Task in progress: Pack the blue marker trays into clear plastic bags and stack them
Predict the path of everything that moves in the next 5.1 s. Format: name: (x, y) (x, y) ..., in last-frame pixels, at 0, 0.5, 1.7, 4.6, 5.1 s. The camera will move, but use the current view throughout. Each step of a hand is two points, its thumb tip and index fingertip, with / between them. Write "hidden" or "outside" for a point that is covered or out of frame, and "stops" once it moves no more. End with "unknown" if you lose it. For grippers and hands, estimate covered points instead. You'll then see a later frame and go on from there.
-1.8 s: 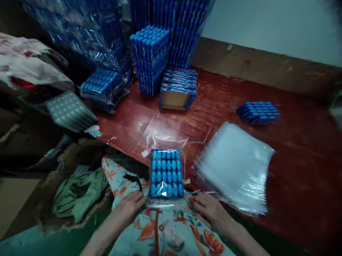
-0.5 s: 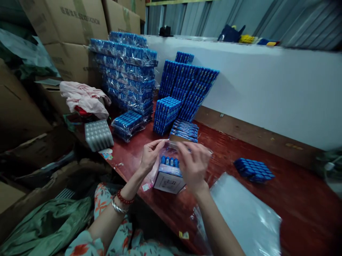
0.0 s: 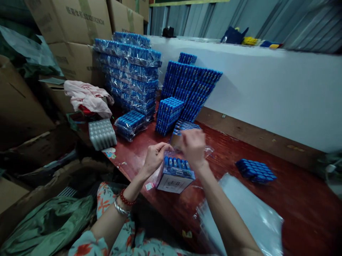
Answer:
boxed tray of blue markers: (175, 175) (175, 173) (176, 167) (133, 200) (131, 149)
clear plastic bag: (175, 166) (175, 165) (176, 170) (134, 199) (132, 150)
left hand: (168, 145)/(172, 149) (163, 143)/(166, 147) (169, 195)/(178, 197) unknown

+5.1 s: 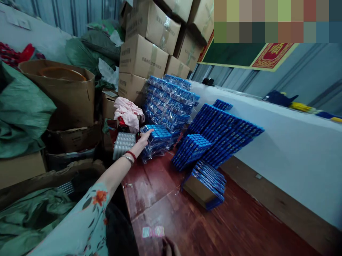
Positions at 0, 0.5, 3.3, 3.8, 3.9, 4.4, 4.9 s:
boxed tray of blue markers: (145, 173) (157, 135) stops
clear plastic bag: (145, 174) (156, 136) stops

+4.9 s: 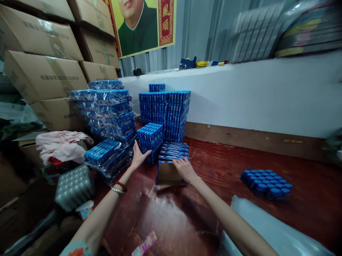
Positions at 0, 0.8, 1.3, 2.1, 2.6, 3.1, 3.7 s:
blue cardboard display box: (170, 174) (163, 166) (160, 193) outside stops
tray of blue markers: (150, 131) (150, 135) (152, 183) (162, 251) (167, 252) outside outside
left hand: (151, 148)/(135, 139) (156, 144)/(134, 135) (160, 196)/(130, 188) outside/(166, 229) outside/(172, 224) (210, 234)/(223, 235) (217, 216)/(211, 218)
right hand: (176, 164)/(173, 163) (173, 166)/(172, 156) (166, 191)/(169, 182) outside outside (233, 241)/(243, 253) (232, 219)/(221, 214)

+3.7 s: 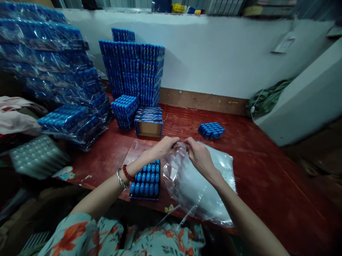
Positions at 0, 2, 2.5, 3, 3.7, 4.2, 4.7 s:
clear plastic bag: (187, 178) hidden (136, 161) (137, 157) (136, 158) (139, 177) (143, 186)

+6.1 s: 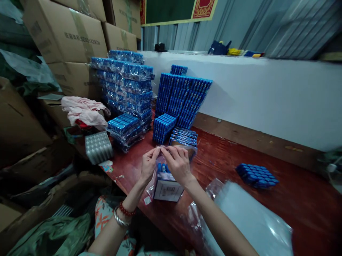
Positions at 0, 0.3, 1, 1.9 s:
blue cardboard display box: (168, 188) (168, 189) (167, 185) (171, 176)
left hand: (160, 149)/(165, 148) (158, 152)/(163, 154) (153, 153)/(160, 155) (170, 198)/(178, 198)
right hand: (167, 156)/(161, 150) (160, 154)/(159, 154) (252, 193)/(237, 187) (190, 176)/(180, 165)

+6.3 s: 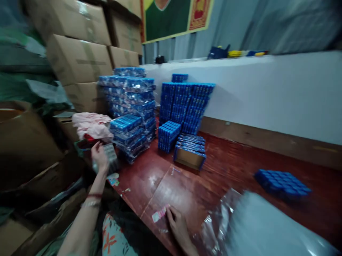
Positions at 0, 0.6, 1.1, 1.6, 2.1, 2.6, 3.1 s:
blue cardboard display box: (189, 159) (189, 159) (189, 176) (170, 202) (163, 183) (166, 200) (161, 219)
tray of blue markers: (169, 128) (169, 128) (169, 128) (171, 129) (165, 146) (162, 189) (164, 206)
left hand: (105, 152)/(104, 148) (157, 214)/(162, 205) (161, 164)/(152, 153) (176, 136)/(159, 126) (170, 156)/(149, 146) (160, 202)/(145, 191) (176, 210)/(171, 191)
right hand: (167, 209)/(165, 217) (207, 162)/(208, 156) (206, 179)/(206, 177) (189, 207)/(188, 208) (174, 192)/(174, 186) (168, 212)/(171, 204) (214, 251)/(210, 235)

